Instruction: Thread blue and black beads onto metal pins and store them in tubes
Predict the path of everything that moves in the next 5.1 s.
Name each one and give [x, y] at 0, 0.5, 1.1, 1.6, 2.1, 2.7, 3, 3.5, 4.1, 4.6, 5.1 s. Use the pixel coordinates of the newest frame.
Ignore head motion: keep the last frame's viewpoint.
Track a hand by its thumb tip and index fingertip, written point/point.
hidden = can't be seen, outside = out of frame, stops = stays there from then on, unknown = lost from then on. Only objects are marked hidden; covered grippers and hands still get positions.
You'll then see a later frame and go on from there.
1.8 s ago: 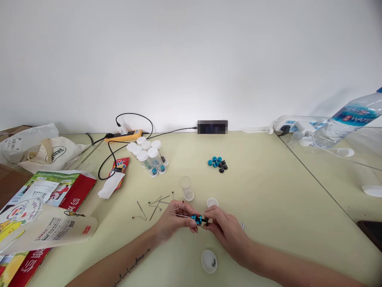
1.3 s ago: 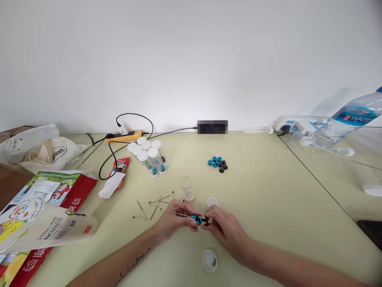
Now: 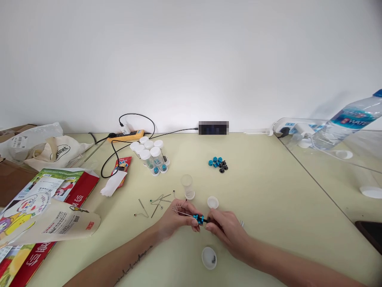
blue and black bead assembly with metal pins: [198, 218] [198, 220] [200, 226] [198, 225] [198, 227] [196, 219] [198, 223] [196, 222] [197, 223] [197, 225] [195, 220]
left hand: [199, 224]/[200, 217] [198, 225]/[200, 219] [201, 233]/[202, 224] [198, 231]/[199, 222] [198, 233]/[200, 225] [196, 226]/[199, 218] [197, 230]/[199, 222] [196, 229]/[198, 221] [196, 231]/[198, 222] [197, 230]/[199, 222] [196, 227]/[198, 219]
right hand: [206, 222]/[212, 230] [206, 223]/[211, 231] [209, 223]/[214, 236] [207, 226]/[210, 230] [211, 227]/[212, 236] [206, 226]/[203, 221] [207, 223]/[210, 232] [207, 223]/[207, 227] [207, 225]/[210, 232] [208, 225]/[213, 236] [207, 221]/[205, 226]

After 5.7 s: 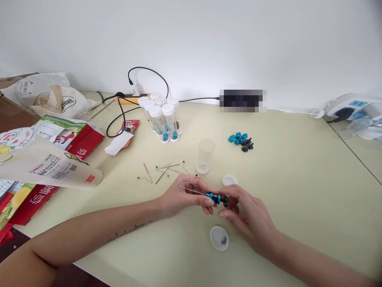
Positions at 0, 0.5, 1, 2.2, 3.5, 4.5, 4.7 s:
right hand: [224, 206]/[219, 198] [222, 203]/[220, 195] [226, 199]/[222, 201] [227, 199]/[228, 212] [226, 198]/[223, 198] [230, 198]/[221, 196] [229, 197]/[221, 199]

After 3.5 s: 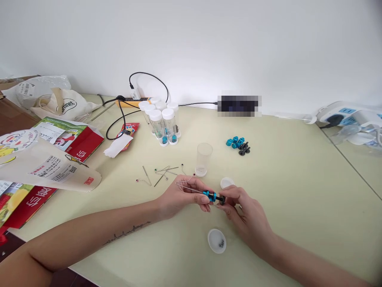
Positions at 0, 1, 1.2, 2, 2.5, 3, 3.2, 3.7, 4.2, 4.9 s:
right hand: [224, 201]/[220, 201] [227, 201]/[218, 198] [226, 200]/[218, 202] [221, 203]/[217, 195] stops

